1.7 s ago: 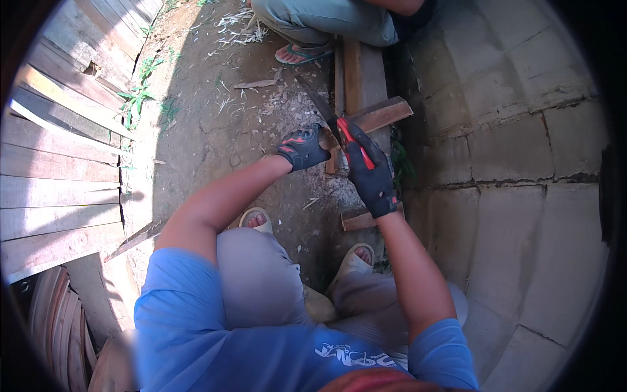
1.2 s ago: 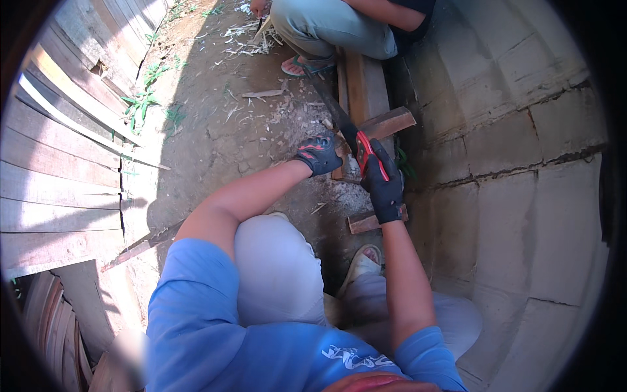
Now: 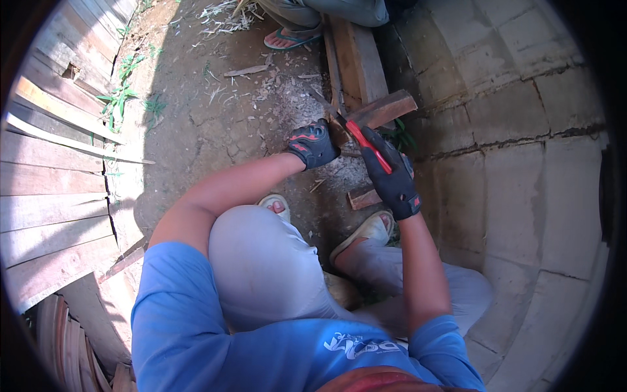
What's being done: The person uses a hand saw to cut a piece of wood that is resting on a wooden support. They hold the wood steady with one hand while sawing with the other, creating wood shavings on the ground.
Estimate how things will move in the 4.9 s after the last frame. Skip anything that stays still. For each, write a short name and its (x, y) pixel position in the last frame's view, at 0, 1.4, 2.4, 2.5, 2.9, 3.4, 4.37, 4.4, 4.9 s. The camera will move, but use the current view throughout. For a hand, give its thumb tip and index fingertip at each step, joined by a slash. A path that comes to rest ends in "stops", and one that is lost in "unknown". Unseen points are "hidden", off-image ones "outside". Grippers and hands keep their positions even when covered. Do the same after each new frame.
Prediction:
hand saw with red handle and black blade: (343, 120) (381, 155) (334, 107) (333, 107) (336, 108) (338, 109) (397, 187) (399, 190) (380, 157)
long thin wooden plank: (377, 113) (373, 113) (389, 105) (389, 105) (392, 104) (387, 105) (372, 114) stops
right hand: (366, 152)/(366, 131) (426, 193)/(422, 168) (355, 116)/(359, 108) (359, 114)/(360, 106) (367, 117)/(370, 106) (366, 127)/(368, 115) (437, 233)/(436, 213) (438, 235)/(438, 215) (415, 186)/(413, 166)

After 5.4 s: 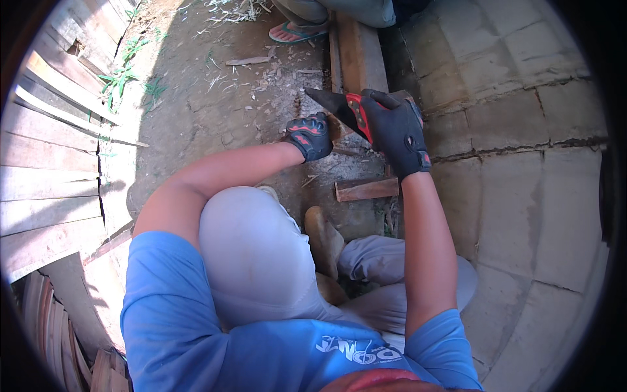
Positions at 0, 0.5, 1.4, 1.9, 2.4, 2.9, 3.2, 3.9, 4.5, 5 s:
hand saw with red handle and black blade: (341, 108) (331, 104) (340, 107) (394, 193) (393, 185) (360, 133) (344, 121) (324, 99) (331, 105) (354, 96)
long thin wooden plank: (402, 97) (389, 107) (379, 109) (374, 111) (372, 113) (376, 110) (378, 108) (386, 104) (291, 148) (326, 114)
left hand: (327, 137)/(319, 124) (324, 138)/(325, 131) (327, 142)/(316, 125) (331, 142)/(317, 120) (330, 141)/(318, 123) (329, 142)/(319, 124) (327, 141)/(318, 125) (324, 139)/(324, 128) (320, 143)/(318, 152) (320, 141)/(302, 124)
right hand: (365, 102)/(368, 100) (334, 111)/(337, 100) (355, 133)/(355, 117) (417, 232)/(416, 213) (424, 228)/(423, 209) (380, 161)/(381, 143) (369, 143)/(369, 128) (331, 104)/(336, 97) (351, 118)/(352, 106) (375, 124)/(373, 106)

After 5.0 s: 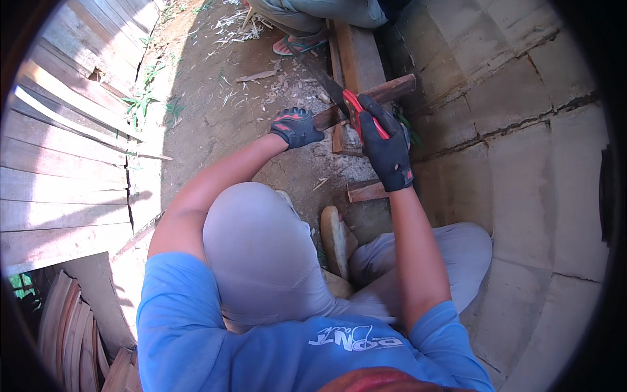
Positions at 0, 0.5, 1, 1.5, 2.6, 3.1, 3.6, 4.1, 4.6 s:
hand saw with red handle and black blade: (338, 96) (335, 104) (335, 109) (348, 131) (400, 176) (398, 163) (399, 164) (359, 136) (336, 113)
long thin wooden plank: (327, 119) (375, 101) (273, 150) (266, 157) (372, 105) (376, 102) (377, 103) (372, 102) (373, 99)
left hand: (323, 145)/(306, 130) (329, 136)/(321, 127) (331, 130)/(321, 125) (330, 132)/(326, 128) (331, 136)/(322, 125) (333, 133)/(321, 123) (331, 134)/(321, 123) (330, 136)/(321, 127) (326, 139)/(320, 128)
right hand: (361, 119)/(360, 103) (353, 126)/(352, 109) (361, 135)/(361, 117) (375, 158)/(374, 140) (448, 219)/(447, 191) (443, 204)/(442, 181) (441, 203)/(443, 179) (398, 165)/(398, 144) (362, 131)/(360, 119)

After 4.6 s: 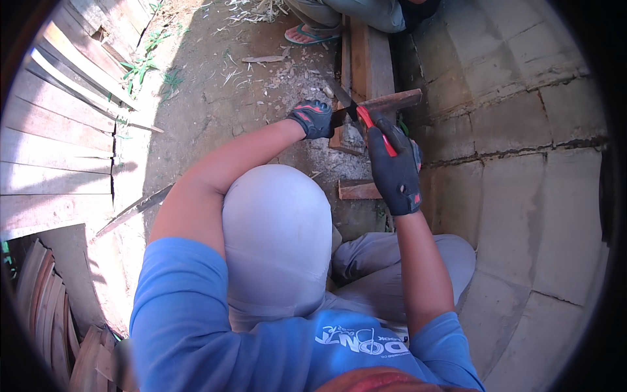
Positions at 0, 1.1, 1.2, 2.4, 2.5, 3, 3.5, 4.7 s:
hand saw with red handle and black blade: (355, 110) (342, 90) (342, 91) (404, 193) (423, 189) (348, 82) (330, 67) (339, 68)
long thin wooden plank: (383, 103) (389, 95) (389, 95) (290, 121) (294, 118) (259, 132) (250, 139) (253, 138)
left hand: (330, 133)/(326, 122) (334, 127)/(322, 108) (334, 126)/(325, 110) (323, 116)/(315, 112) (326, 119)/(319, 115) (345, 119)/(333, 104) stops
right hand: (377, 133)/(375, 120) (368, 104)/(368, 95) (367, 106)/(367, 96) (439, 260)/(443, 236) (457, 263)/(464, 236) (378, 109)/(384, 83) (353, 76)/(358, 65) (363, 86)/(364, 73)

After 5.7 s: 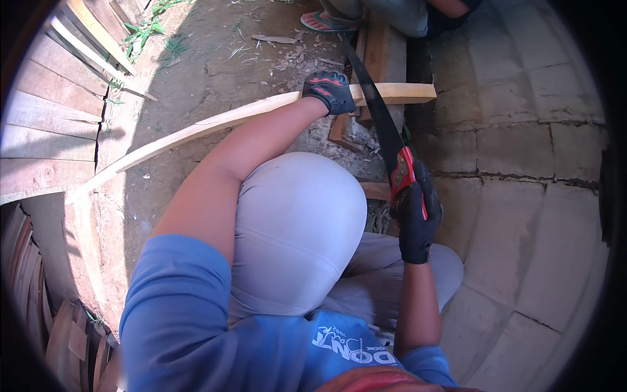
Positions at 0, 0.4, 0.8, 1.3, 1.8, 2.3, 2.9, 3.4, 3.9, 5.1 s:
hand saw with red handle and black blade: (388, 139) (390, 157) (406, 185) (418, 178) (409, 155) (369, 85) (356, 61) (395, 158) (390, 136) (378, 118)
long thin wooden plank: (257, 108) (254, 108) (254, 105) (251, 106) (251, 109) (250, 111) (249, 114) (248, 111) (247, 114) (243, 109)
right hand: (415, 185)/(419, 164) (411, 209)/(417, 189) (432, 245)/(435, 222) (453, 232)/(456, 208) (448, 206)/(447, 182) (398, 113)/(398, 96) (379, 83)/(380, 70) (423, 219)/(427, 198) (424, 179)/(426, 157) (405, 157)/(403, 138)

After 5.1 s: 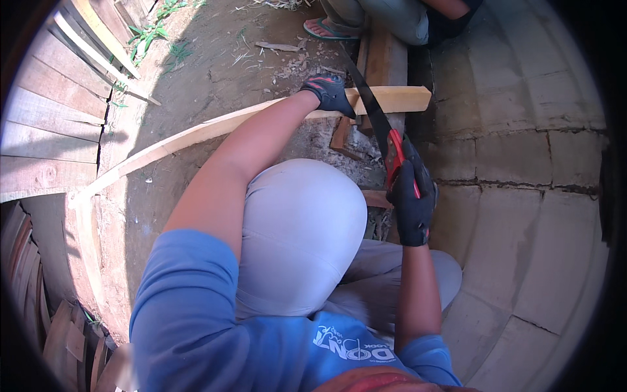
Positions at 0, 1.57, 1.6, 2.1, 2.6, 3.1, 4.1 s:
hand saw with red handle and black blade: (381, 127) (395, 164) (395, 164) (396, 163) (395, 159) (358, 87) (356, 83)
long thin wooden plank: (247, 116) (263, 109) (263, 110) (262, 111) (260, 109) (256, 119) (254, 121)
left hand: (351, 119)/(336, 97) (337, 102)/(332, 92) (337, 103)/(332, 92) (340, 103)/(334, 93) (338, 101)/(334, 90) (341, 111)/(334, 96) (340, 111)/(335, 99)
right hand: (406, 166)/(405, 147) (419, 213)/(418, 192) (419, 213)/(419, 192) (425, 211)/(425, 190) (424, 211)/(424, 191) (394, 112)/(392, 99) (379, 105)/(378, 93)

